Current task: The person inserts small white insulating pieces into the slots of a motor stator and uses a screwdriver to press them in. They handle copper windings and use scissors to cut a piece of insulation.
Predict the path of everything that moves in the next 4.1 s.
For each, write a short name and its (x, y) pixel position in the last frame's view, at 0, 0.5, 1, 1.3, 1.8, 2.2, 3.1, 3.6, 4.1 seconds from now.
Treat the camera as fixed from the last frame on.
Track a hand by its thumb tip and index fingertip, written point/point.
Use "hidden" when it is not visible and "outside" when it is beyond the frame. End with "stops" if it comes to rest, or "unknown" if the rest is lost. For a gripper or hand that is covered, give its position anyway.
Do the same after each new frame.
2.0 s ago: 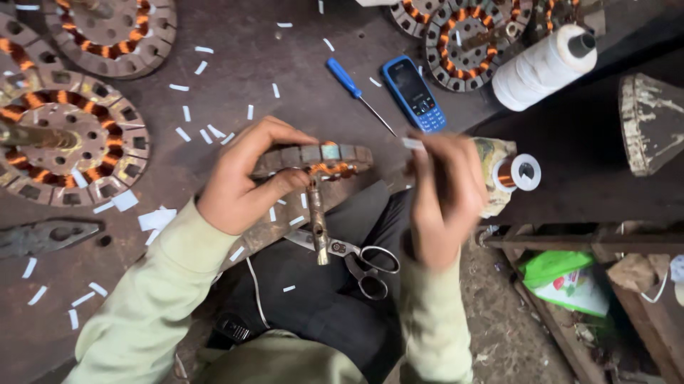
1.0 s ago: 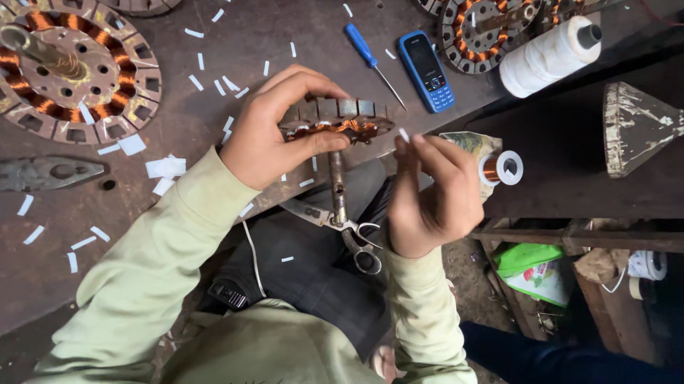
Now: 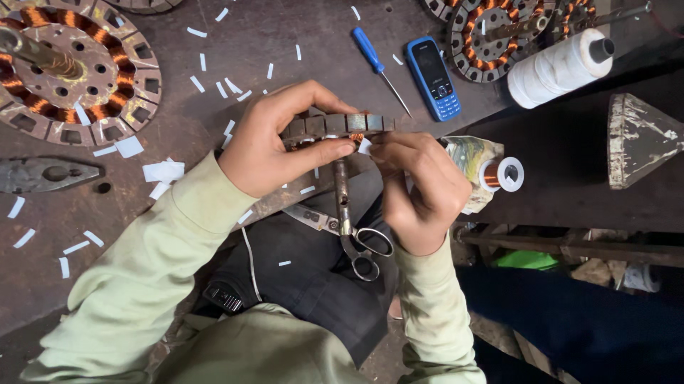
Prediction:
motor stator with copper windings and shaft: (338, 129) (338, 133) (341, 136) (344, 134) (339, 134) (333, 133) (334, 138) (345, 171) (350, 178)
small white insulating piece: (364, 146) (361, 145) (366, 153) (365, 145) (360, 141) (356, 139) hidden hidden (363, 174)
left hand: (347, 150)/(346, 120) (349, 150)/(348, 119) (350, 154)/(353, 120) (351, 152)/(353, 119) (349, 149)/(348, 120) (346, 151)/(344, 120) (341, 154)/(340, 119) (361, 191)/(346, 146) (350, 202)/(354, 153)
right hand: (381, 157)/(384, 149) (375, 156)/(372, 154) (377, 161)/(383, 160) (378, 161)/(376, 154) (376, 164)/(364, 143) (380, 166)/(362, 141) (356, 153)/(349, 139) (336, 210)/(373, 114) (348, 217)/(366, 154)

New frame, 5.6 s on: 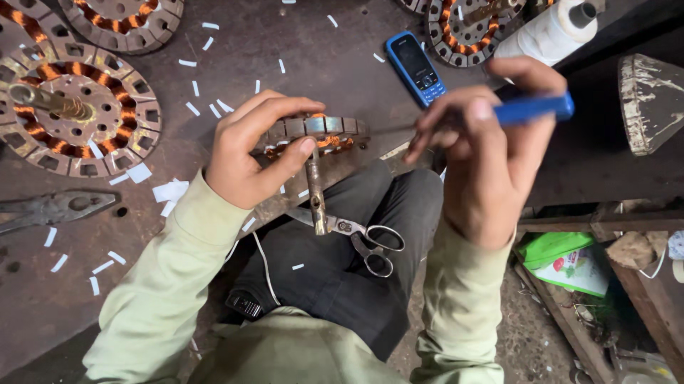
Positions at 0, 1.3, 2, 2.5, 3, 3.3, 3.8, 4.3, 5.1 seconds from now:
motor stator with copper windings and shaft: (311, 133) (306, 132) (313, 135) (312, 136) (313, 131) (317, 135) (298, 139) (307, 137) (273, 163)
blue-handled screwdriver: (470, 118) (399, 124) (411, 161) (403, 148) (427, 142) (443, 137) (327, 133) (474, 64) (349, 90)
left hand: (309, 144)/(313, 108) (316, 147)/(313, 106) (324, 150)/(321, 111) (324, 156)/(322, 115) (319, 150)/(315, 110) (323, 153)/(320, 115) (314, 158)/(316, 113) (308, 155)/(305, 117) (308, 137)/(290, 92)
right hand: (466, 111)/(490, 80) (380, 130)/(404, 117) (419, 166)/(429, 160) (407, 146)/(422, 143) (455, 140)/(451, 132) (465, 124)/(472, 122) (329, 149)/(340, 125) (429, 78)/(436, 70) (258, 175)/(245, 158)

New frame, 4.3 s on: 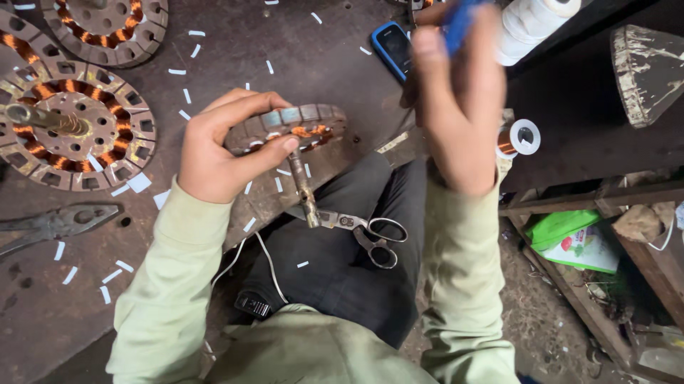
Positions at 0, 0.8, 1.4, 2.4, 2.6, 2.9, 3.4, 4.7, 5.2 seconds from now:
motor stator with copper windings and shaft: (289, 128) (255, 153) (266, 111) (276, 132) (277, 128) (280, 129) (273, 136) (288, 170) (284, 169)
blue-handled screwdriver: (449, 43) (334, 84) stops
small white insulating piece: hidden hidden hidden (306, 139) (298, 138) (294, 134) (292, 138) (296, 167) (291, 162)
left hand: (292, 145)/(285, 108) (286, 124)/(263, 81) (287, 118)/(263, 94) (287, 147)/(275, 114) (285, 144)/(274, 112) (288, 144)/(277, 113) (287, 148)/(278, 115) (296, 189)/(280, 151) (291, 186)/(275, 149)
right hand: (397, 55)/(404, 47) (236, 162)/(220, 145) (177, 204)/(145, 184) (325, 150)/(320, 142) (319, 150)/(312, 141) (317, 153)/(305, 139) (314, 169)/(294, 142) (301, 196)/(307, 147) (286, 198)/(301, 141)

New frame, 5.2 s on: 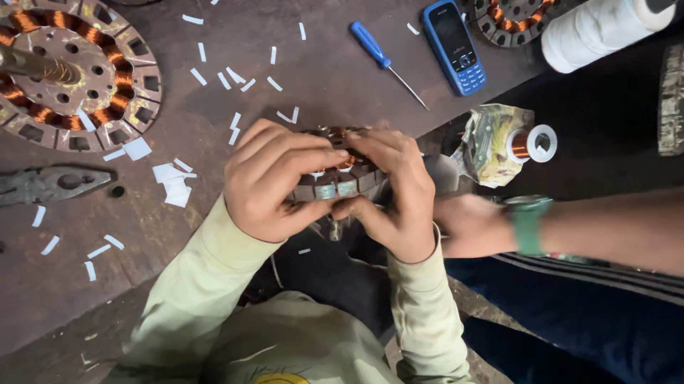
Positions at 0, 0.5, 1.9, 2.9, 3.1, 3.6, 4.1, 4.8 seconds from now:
motor stator with copper windings and shaft: (336, 174) (320, 145) (312, 138) (313, 141) (316, 139) (312, 140) (308, 145) (315, 139)
blue-handled screwdriver: (386, 63) (386, 63) (414, 102) (412, 147) (413, 141) (456, 136) (372, 135) (506, 95)
left hand: (339, 193)/(335, 152) (331, 166)/(311, 130) (322, 150)/(314, 113) (335, 160)/(324, 115) (335, 160)/(324, 116) (332, 161)/(320, 120) (331, 160)/(325, 118) (325, 156)/(313, 115)
right hand: (330, 205)/(362, 144) (316, 188)/(360, 108) (383, 119)/(425, 100) (384, 142)/(420, 140) (390, 137)/(421, 135) (435, 135)/(469, 125) (362, 153)/(379, 147) (453, 98)/(478, 76)

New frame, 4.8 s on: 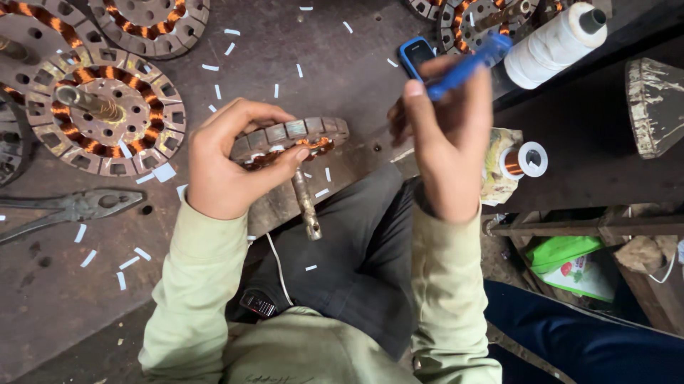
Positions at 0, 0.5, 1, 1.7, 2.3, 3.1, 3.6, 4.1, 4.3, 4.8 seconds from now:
motor stator with copper windings and shaft: (291, 141) (298, 141) (330, 162) (306, 150) (281, 138) stops
blue-handled screwdriver: (438, 89) (341, 111) stops
small white insulating piece: hidden hidden hidden (153, 193) (316, 142) (311, 144) (308, 140) (305, 141) stops
left hand: (301, 155)/(286, 122) (316, 149)/(301, 124) (337, 170)/(331, 144) (316, 172)/(309, 148) (299, 155)/(284, 118) (301, 152)/(288, 118) (299, 150)/(286, 118) (298, 151)/(285, 120) (293, 151)/(285, 120) (290, 157)/(283, 122)
right hand: (396, 95)/(412, 77) (364, 95)/(366, 83) (168, 206)/(136, 190) (185, 215)/(147, 205) (334, 152)/(333, 142) (334, 158)/(322, 148) (328, 156)/(316, 145) (331, 165)/(308, 140) (318, 162)/(304, 142) (335, 171)/(310, 152)

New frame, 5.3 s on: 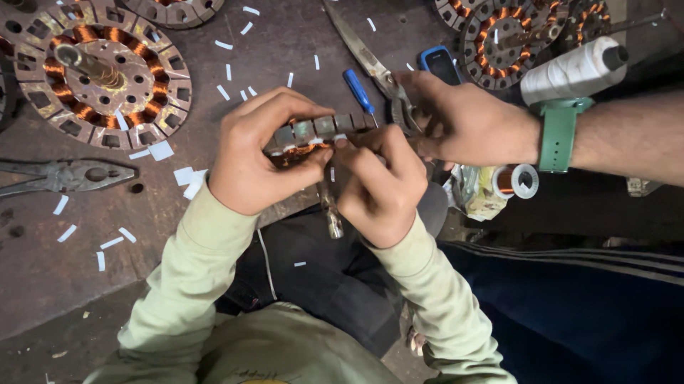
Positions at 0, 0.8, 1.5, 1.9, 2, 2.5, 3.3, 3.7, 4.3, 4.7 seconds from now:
motor stator with copper windings and shaft: (318, 135) (311, 187) (307, 198) (318, 189) (319, 188) (323, 180) (336, 166) (326, 150) (297, 139) (277, 137)
small white insulating piece: (340, 138) (328, 171) (318, 199) (332, 183) hidden hidden hidden hidden hidden hidden
left hand: (323, 154)/(322, 116) (314, 200)/(302, 169) (308, 216)/(303, 185) (305, 225)/(295, 176) (292, 250)/(286, 211) (309, 334)/(313, 308) (319, 323)/(319, 284) (339, 252)/(328, 181) (310, 171)/(300, 117) (283, 163)/(281, 118)
right hand: (357, 167)/(343, 145) (310, 206)/(334, 157) (310, 230)/(334, 177) (315, 234)/(346, 161) (318, 230)/(349, 162) (328, 211)/(362, 159) (326, 184)/(368, 147) (297, 181)/(340, 118) (337, 159)/(346, 143) (304, 160)/(307, 148)

